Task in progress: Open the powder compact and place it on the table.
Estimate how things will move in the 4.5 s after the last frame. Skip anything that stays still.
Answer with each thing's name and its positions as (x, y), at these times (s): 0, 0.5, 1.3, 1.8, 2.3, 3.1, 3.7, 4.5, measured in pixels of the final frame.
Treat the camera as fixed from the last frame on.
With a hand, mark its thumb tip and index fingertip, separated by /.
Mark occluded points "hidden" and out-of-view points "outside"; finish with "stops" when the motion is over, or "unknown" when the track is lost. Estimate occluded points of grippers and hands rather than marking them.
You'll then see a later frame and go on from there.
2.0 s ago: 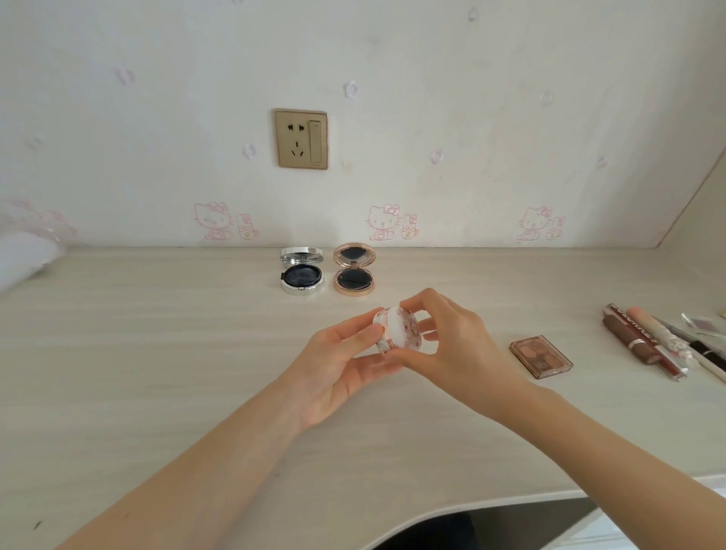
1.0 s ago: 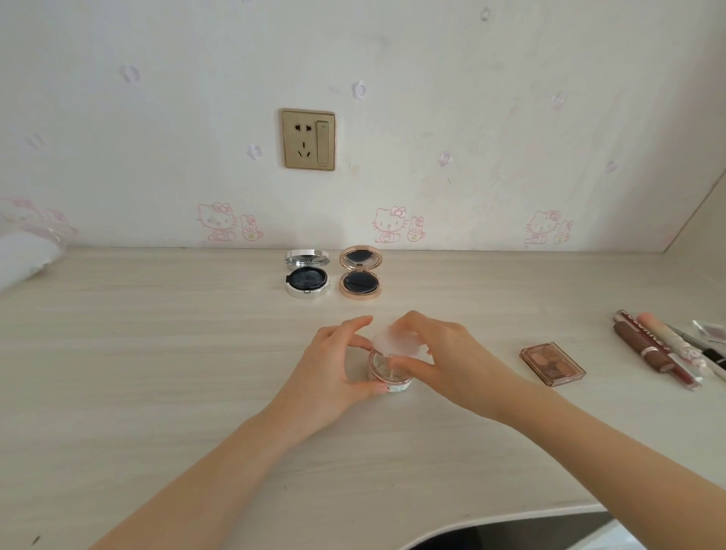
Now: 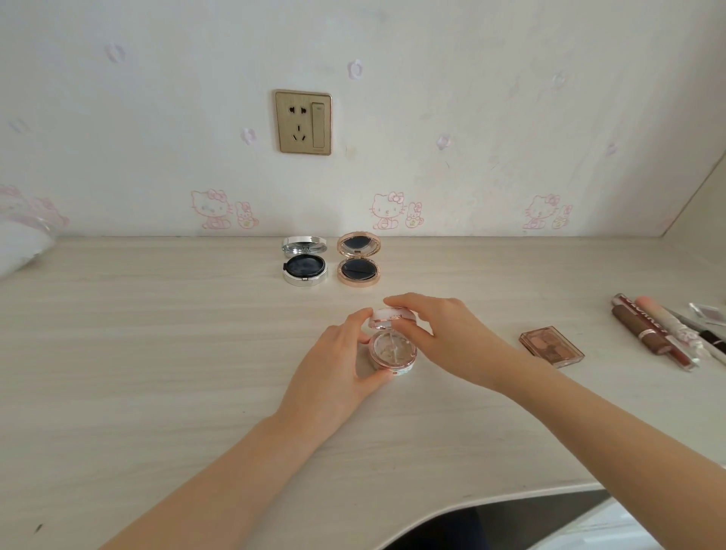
small round white powder compact: (392, 345) (393, 342) (414, 292) (413, 268) stops
brown four-color eyeshadow palette: (551, 347) (551, 347) (551, 347) (551, 347) (551, 347) (551, 347) (554, 349) (563, 338)
left hand: (398, 373)/(374, 308) (397, 369)/(385, 340) (402, 311)/(397, 302) (408, 274)/(400, 273) (406, 271)/(395, 270) (496, 324)/(494, 309) (549, 345)/(521, 326) (524, 333)/(532, 323)
right hand: (393, 317)/(383, 297) (406, 362)/(404, 331) (421, 305)/(417, 287) (419, 281)/(418, 273) (420, 276)/(418, 262) (551, 323)/(545, 305) (577, 345)/(570, 353) (580, 333)/(570, 306)

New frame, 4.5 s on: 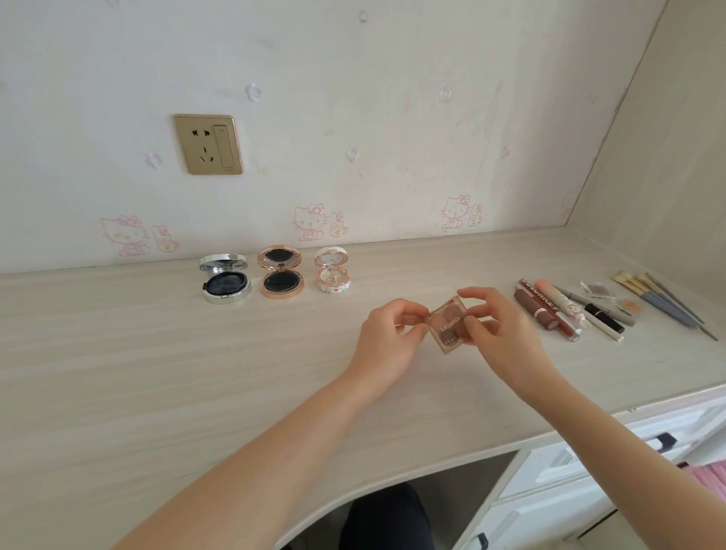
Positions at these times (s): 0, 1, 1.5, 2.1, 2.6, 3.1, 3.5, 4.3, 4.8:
brown four-color eyeshadow palette: (450, 324) (319, 343) (294, 338) (289, 356) (303, 355) (302, 359) (302, 358) (301, 357) (247, 337)
left hand: (424, 325)/(430, 314) (305, 333)/(302, 324) (286, 318)/(311, 332) (276, 336)/(300, 349) (287, 367)/(286, 351) (289, 377)/(292, 361) (288, 377)/(291, 361) (284, 376)/(291, 356) (230, 353)/(239, 336)
right hand: (470, 319)/(455, 295) (314, 370)/(318, 310) (287, 361)/(297, 315) (299, 340)/(289, 327) (307, 328)/(296, 328) (297, 333)/(288, 332) (298, 327)/(289, 330) (316, 378)/(318, 346) (263, 343)/(262, 326)

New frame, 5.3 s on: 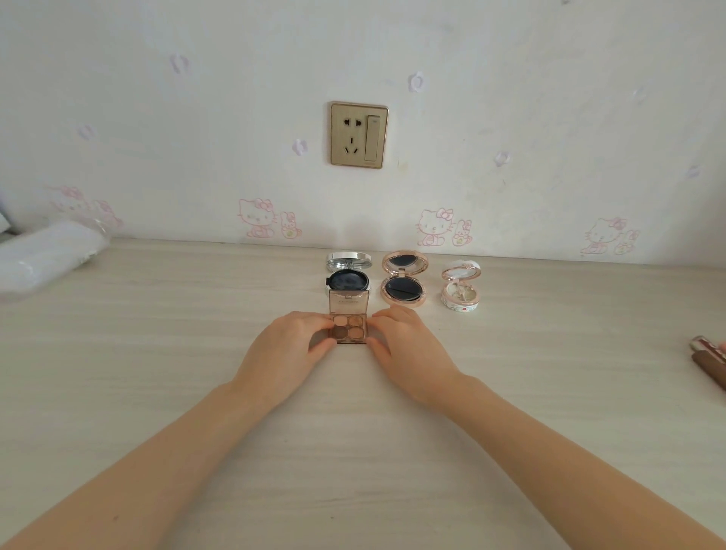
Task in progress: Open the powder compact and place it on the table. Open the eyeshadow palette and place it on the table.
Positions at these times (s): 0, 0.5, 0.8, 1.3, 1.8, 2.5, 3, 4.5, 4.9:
pink eyeshadow in clear square case: outside outside outside outside outside outside outside outside (718, 358)
left hand: (331, 339)/(338, 321) (331, 335)/(339, 317) (333, 338)/(337, 316) (442, 386)/(450, 356) (636, 432)/(639, 404) outside outside outside (725, 362)/(718, 341)
right hand: (372, 331)/(369, 323) (369, 330)/(367, 318) (380, 342)/(379, 319) (493, 396)/(485, 357) (715, 458)/(702, 412) outside outside outside (710, 385)/(720, 352)

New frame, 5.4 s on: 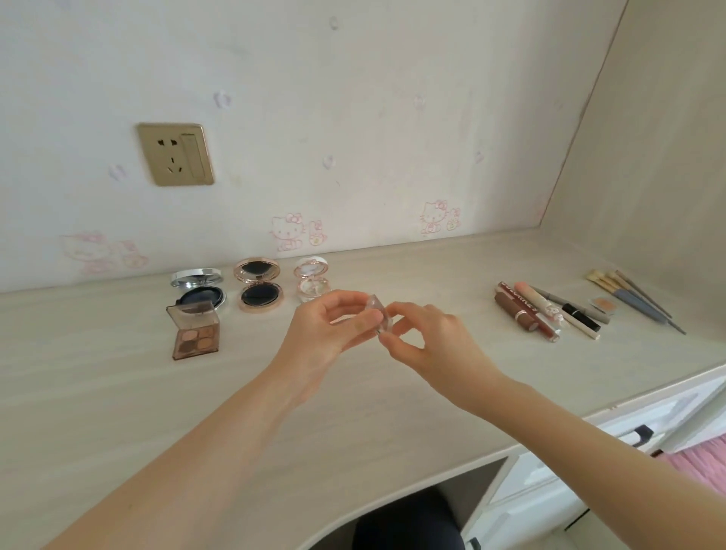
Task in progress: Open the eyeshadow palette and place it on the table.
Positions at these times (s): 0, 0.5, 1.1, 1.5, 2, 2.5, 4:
pink eyeshadow in clear square case: (378, 314) (332, 347) (304, 355) (297, 355) (291, 356) (288, 360) (274, 344)
left hand: (381, 310)/(377, 301) (330, 324)/(339, 337) (298, 348)/(317, 350) (290, 347)/(310, 352) (275, 366)/(276, 351) (278, 374)/(279, 370) (261, 360)/(262, 347)
right hand: (378, 333)/(379, 320) (331, 364)/(328, 322) (307, 371)/(304, 335) (316, 342)/(300, 329) (302, 330)/(289, 319) (284, 332)/(279, 333) (291, 348)/(285, 333)

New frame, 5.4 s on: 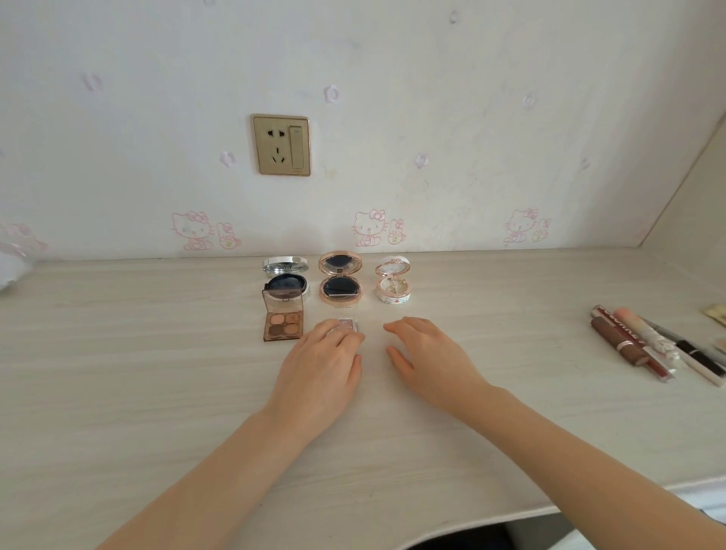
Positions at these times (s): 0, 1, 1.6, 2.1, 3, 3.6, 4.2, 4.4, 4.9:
orange eyeshadow in clear square case: outside outside outside outside outside (669, 346) (533, 364) (494, 364) (423, 355)
left hand: (357, 351)/(364, 330) (630, 373)/(639, 359) (714, 333)/(704, 330) (720, 332)/(702, 337) outside (653, 338)/(655, 335) (522, 376)/(520, 361) (485, 365)/(481, 365) (423, 344)/(429, 351)
right hand: (389, 343)/(384, 319) (703, 394)/(695, 365) outside outside outside (685, 347)/(693, 340) (549, 354)/(535, 346) (509, 353)/(495, 346) (425, 344)/(420, 327)

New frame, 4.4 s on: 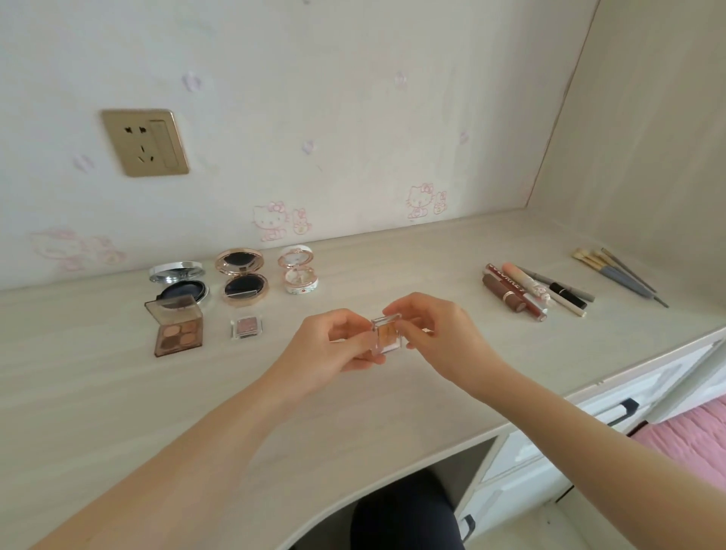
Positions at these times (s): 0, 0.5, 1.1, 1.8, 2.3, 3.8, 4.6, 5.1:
orange eyeshadow in clear square case: (387, 333) (316, 339) (298, 335) (304, 333) (299, 342) (310, 332) (325, 365) (326, 365)
left hand: (376, 336)/(375, 337) (313, 328)/(324, 334) (291, 330)/(307, 335) (294, 328)/(312, 325) (292, 325)/(311, 329) (315, 353)/(303, 315) (315, 381)/(319, 377) (318, 381)/(320, 377)
right hand: (400, 321)/(385, 317) (317, 327)/(313, 311) (289, 352)/(291, 311) (289, 352)/(301, 308) (295, 358)/(292, 313) (322, 318)/(314, 326) (323, 333)/(316, 335) (326, 333)/(315, 336)

